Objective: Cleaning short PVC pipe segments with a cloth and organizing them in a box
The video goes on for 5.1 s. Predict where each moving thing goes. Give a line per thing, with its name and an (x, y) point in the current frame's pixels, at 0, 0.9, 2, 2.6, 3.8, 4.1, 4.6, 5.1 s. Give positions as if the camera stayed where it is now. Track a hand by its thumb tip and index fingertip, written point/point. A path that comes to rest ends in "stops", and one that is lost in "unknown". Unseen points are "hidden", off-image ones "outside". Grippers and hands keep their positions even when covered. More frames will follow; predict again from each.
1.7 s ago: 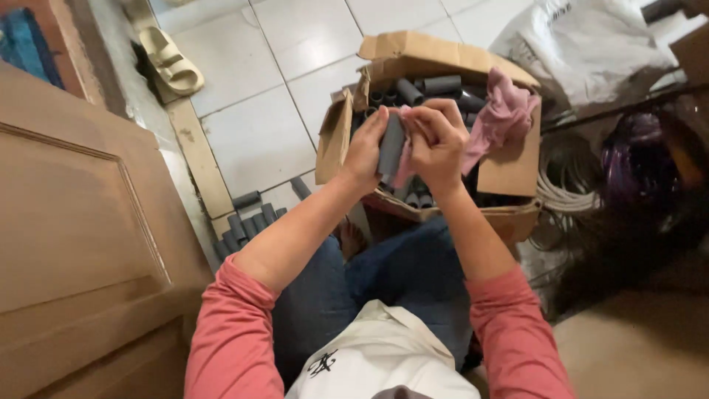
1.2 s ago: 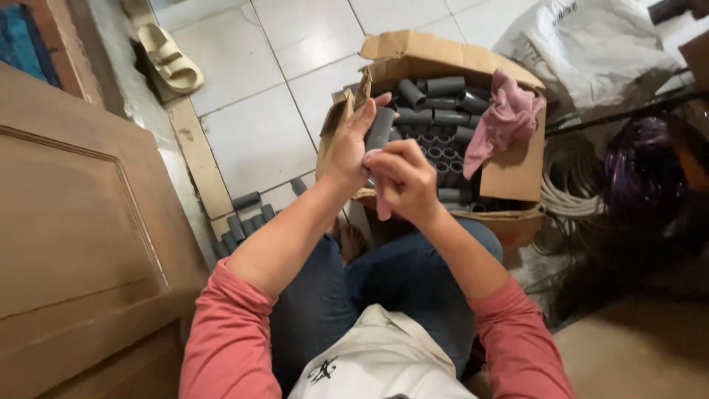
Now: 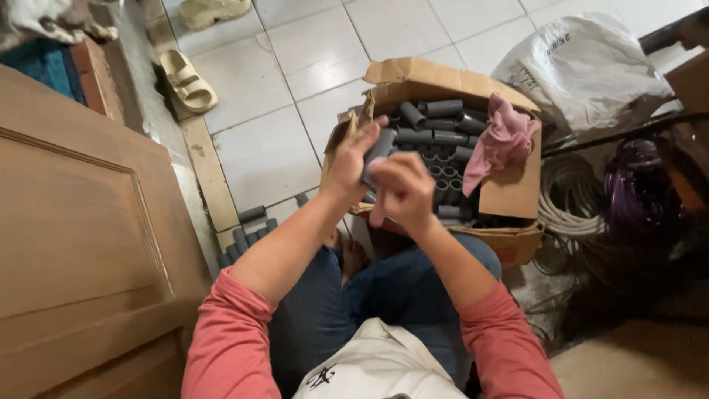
short gray PVC pipe: (379, 153) (376, 157) (369, 166) (368, 161) (379, 169) (370, 159) (373, 157) (362, 146)
small pink cloth: (378, 191) (380, 188) (382, 181) (375, 188) (391, 179) (379, 184) (393, 183) (406, 157)
left hand: (375, 127)/(385, 121) (375, 129)/(388, 122) (366, 129)/(398, 139) (374, 128)/(387, 129) (386, 138)/(402, 135) (358, 133)/(381, 124) (404, 165)/(394, 143) (385, 148)/(374, 134)
right hand: (394, 170)/(377, 162) (391, 169)/(374, 160) (393, 165)/(378, 159) (385, 177)/(367, 166) (395, 148)/(395, 146) (386, 166)/(372, 161) (396, 148)/(410, 144) (415, 156)/(426, 154)

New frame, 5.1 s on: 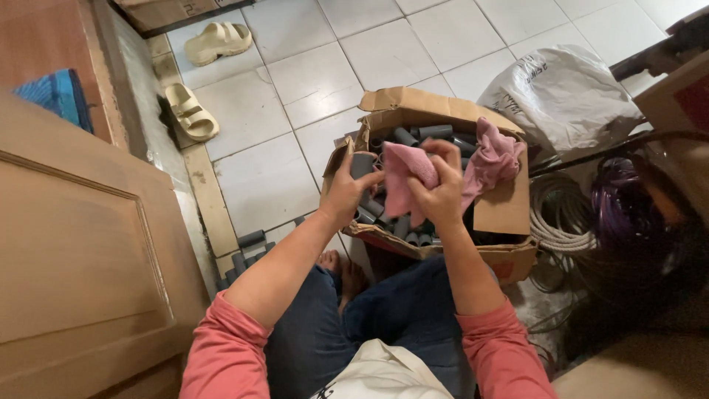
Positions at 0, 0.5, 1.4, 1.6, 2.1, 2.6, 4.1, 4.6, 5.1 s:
short gray PVC pipe: (362, 168) (369, 191) (365, 195) (366, 191) (365, 182) (368, 173) (375, 189) (367, 176) (371, 184)
small pink cloth: (404, 177) (382, 178) (385, 171) (382, 177) (385, 177) (369, 204) (393, 188) (370, 209) (389, 187)
left hand: (384, 170)/(373, 156) (362, 149)/(377, 141) (361, 143)/(396, 160) (375, 154)/(383, 156) (361, 147)/(376, 143) (363, 147)/(389, 143) (371, 154)/(391, 147) (352, 150)/(391, 153) (364, 152)/(382, 147)
right hand: (412, 176)/(422, 174) (373, 192)/(370, 175) (378, 187)/(378, 180) (380, 188)/(377, 185) (386, 179)/(380, 179) (377, 198)/(372, 197) (394, 182)/(396, 184) (375, 202)/(377, 207) (393, 181)/(392, 186)

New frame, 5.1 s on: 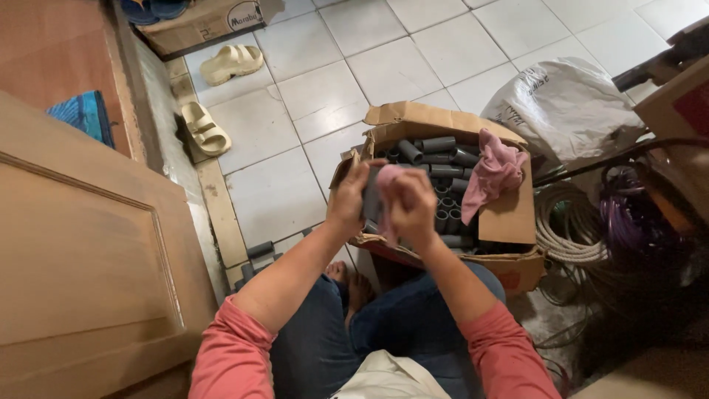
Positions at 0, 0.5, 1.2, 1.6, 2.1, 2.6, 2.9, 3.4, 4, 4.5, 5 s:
short gray PVC pipe: (372, 194) (372, 197) (368, 199) (370, 197) (381, 211) (370, 194) (368, 194) (371, 191) (372, 194) (372, 197) (381, 201)
small pink cloth: (388, 195) (385, 210) (381, 212) (376, 225) (398, 205) (385, 196) (383, 199) (377, 219) (384, 207) (389, 203) (401, 204)
left hand: (364, 163)/(382, 158) (370, 165)/(386, 160) (362, 157)/(389, 165) (361, 161)/(400, 161) (386, 176)/(400, 165) (363, 163)/(385, 165) (363, 167)/(388, 169) (363, 166)/(393, 166) (367, 161)/(392, 161) (364, 168)/(387, 164) (374, 169)/(398, 171)
right hand: (392, 190)/(391, 194) (385, 197)/(386, 202) (384, 200)/(385, 202) (385, 209)/(388, 213) (400, 186)/(404, 185) (388, 187)/(385, 192) (387, 195)/(381, 199) (387, 205)/(382, 211) (392, 196)/(387, 201) (392, 194)/(387, 195) (404, 196)/(400, 197)

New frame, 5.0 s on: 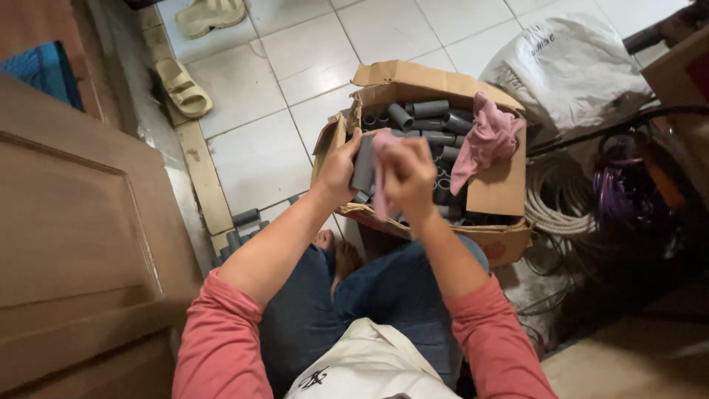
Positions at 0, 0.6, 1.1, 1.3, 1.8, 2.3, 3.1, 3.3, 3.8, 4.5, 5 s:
short gray PVC pipe: (363, 164) (370, 171) (356, 154) (363, 163) (358, 151) (351, 151) (357, 160) (356, 162) (394, 136) (389, 135) (371, 167)
small pink cloth: (381, 166) (393, 167) (360, 197) (384, 170) (365, 186) (356, 186) (375, 165) (376, 166) (415, 153) (408, 152) (388, 172)
left hand: (356, 128)/(382, 131) (368, 129)/(383, 149) (347, 118)/(379, 116) (351, 126)/(374, 122) (347, 119)/(377, 119) (339, 118)/(369, 125) (353, 126)/(376, 129) (356, 130)/(379, 141) (338, 148)/(348, 139) (341, 160)/(336, 168) (375, 142)/(379, 136)
right hand: (386, 158)/(381, 159) (394, 158)/(388, 159) (369, 180)/(367, 186) (383, 156)/(379, 162) (371, 170)/(369, 173) (364, 173)/(362, 173) (377, 154)/(378, 153) (373, 160)/(383, 141) (413, 130)/(426, 117) (404, 130)/(416, 119) (380, 154)/(383, 143)

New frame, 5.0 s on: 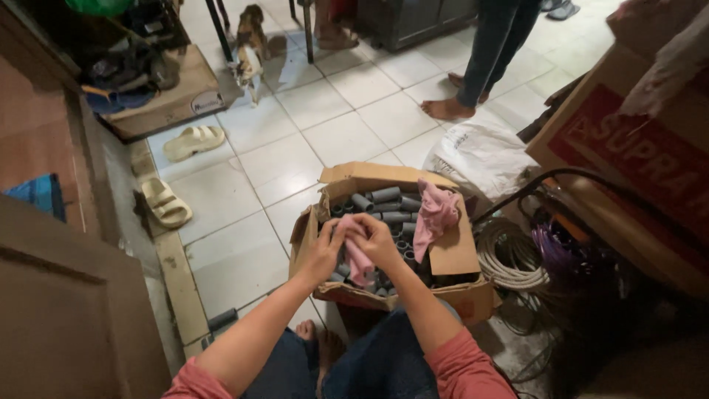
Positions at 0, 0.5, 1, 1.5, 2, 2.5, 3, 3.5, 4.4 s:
short gray PVC pipe: (341, 246) (330, 239) (322, 231) (330, 242) (330, 242) (321, 234) (326, 239) (332, 244) (325, 241)
small pink cloth: (356, 248) (341, 249) (324, 264) (347, 241) (342, 254) (330, 268) (339, 250) (348, 246) (340, 241)
left hand: (342, 225)/(345, 221) (323, 216)/(337, 213) (307, 214)/(321, 207) (322, 214)/(337, 209) (321, 212)/(340, 211) (320, 214)/(331, 212) (318, 211)/(337, 206) (325, 217)/(342, 216) (317, 213)/(335, 204)
right hand: (347, 235)/(348, 225) (342, 242)/(346, 233) (331, 257)/(325, 253) (346, 232)/(347, 232) (341, 241)/(345, 242) (327, 253)/(332, 251) (336, 240)/(342, 238) (345, 232)/(346, 231) (335, 232)/(335, 233)

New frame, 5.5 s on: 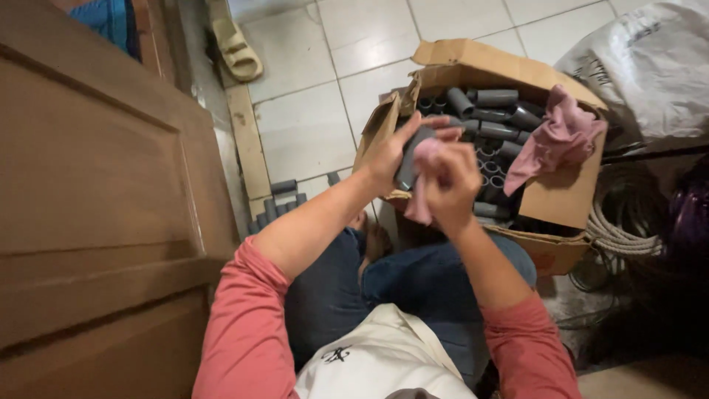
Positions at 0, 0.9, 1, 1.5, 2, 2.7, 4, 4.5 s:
short gray PVC pipe: (412, 158) (412, 163) (405, 156) (415, 170) (407, 161) (403, 153) (405, 144) (413, 158)
small pink cloth: (422, 175) (433, 161) (412, 184) (435, 169) (423, 164) (424, 168) (398, 190) (436, 161)
left hand: (419, 111)/(443, 115) (419, 119)/(451, 105) (410, 119)/(442, 107) (422, 123)/(445, 129) (413, 118)/(434, 137) (402, 109)/(427, 126) (405, 108)/(423, 114) (418, 116)/(430, 121)
right hand: (433, 156)/(432, 160) (436, 145)/(438, 148) (421, 162)/(424, 167) (434, 149)/(439, 143) (426, 159)/(425, 158) (426, 160)/(422, 161) (414, 175)/(408, 174) (440, 150)/(437, 150)

